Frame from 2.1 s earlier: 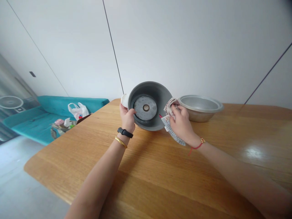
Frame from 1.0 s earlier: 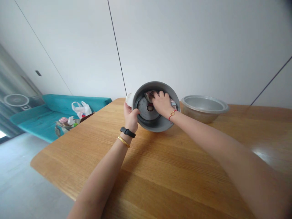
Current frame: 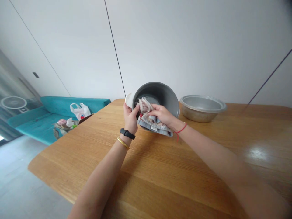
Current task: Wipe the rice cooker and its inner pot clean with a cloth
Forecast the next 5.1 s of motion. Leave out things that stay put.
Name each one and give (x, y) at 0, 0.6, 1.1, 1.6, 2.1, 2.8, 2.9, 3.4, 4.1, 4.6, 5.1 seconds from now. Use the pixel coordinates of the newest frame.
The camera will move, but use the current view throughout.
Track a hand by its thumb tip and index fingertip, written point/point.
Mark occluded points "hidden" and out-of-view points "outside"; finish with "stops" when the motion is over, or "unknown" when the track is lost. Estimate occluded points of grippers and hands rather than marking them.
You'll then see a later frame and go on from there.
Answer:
white rice cooker: (155, 106) (153, 107) (152, 106) (156, 107) (152, 108) (150, 105) (150, 104) (156, 112) (149, 113) (147, 110) (147, 108)
checkered cloth: (151, 119) (180, 116) (171, 98) (152, 123) (157, 83) (180, 122) (179, 120) (185, 113) (170, 110) (154, 105) (153, 112)
left hand: (140, 105)/(131, 94) (139, 109)/(130, 95) (139, 110)/(128, 95) (143, 105)/(134, 98) (140, 112)/(131, 96) (136, 110)/(127, 97) (136, 110)/(127, 97) (138, 105)/(139, 103) (126, 104)/(127, 106) (130, 105)/(130, 108) (132, 101)/(129, 96)
right hand: (148, 113)/(143, 110) (182, 114)/(177, 105) (165, 106)/(160, 104) (146, 114)/(138, 111) (159, 95)/(154, 83) (175, 105)/(173, 107) (173, 105)/(172, 106) (181, 102)/(180, 100) (164, 122)/(167, 107) (151, 121)/(145, 109) (151, 124)/(145, 116)

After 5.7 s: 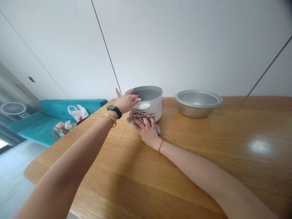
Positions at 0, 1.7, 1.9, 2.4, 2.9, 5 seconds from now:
white rice cooker: (145, 105) (150, 106) (149, 106) (149, 106) (151, 105) (146, 109)
checkered cloth: (141, 118) (143, 119) (143, 117) (149, 116) (154, 105) (166, 146)
metal inner pot: (198, 103) (198, 103) (198, 103) (198, 103) (198, 103) (145, 90)
left hand: (141, 100)/(140, 101) (153, 90)/(147, 99) (136, 91)/(135, 98) (154, 95)/(149, 105) (135, 92)/(136, 99) unknown
right hand: (140, 130)/(130, 124) (136, 129)/(129, 126) (138, 128)/(130, 125) (142, 124)/(134, 116) (150, 117)/(143, 109) (158, 87)/(161, 85)

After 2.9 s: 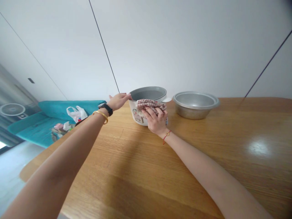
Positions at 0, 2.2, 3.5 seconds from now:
white rice cooker: (148, 106) (143, 110) (183, 98)
checkered cloth: (151, 106) (163, 148) (163, 148)
metal inner pot: (196, 105) (142, 92) (183, 85)
right hand: (147, 118)/(140, 110) (154, 88)/(158, 87) (192, 97)/(189, 91)

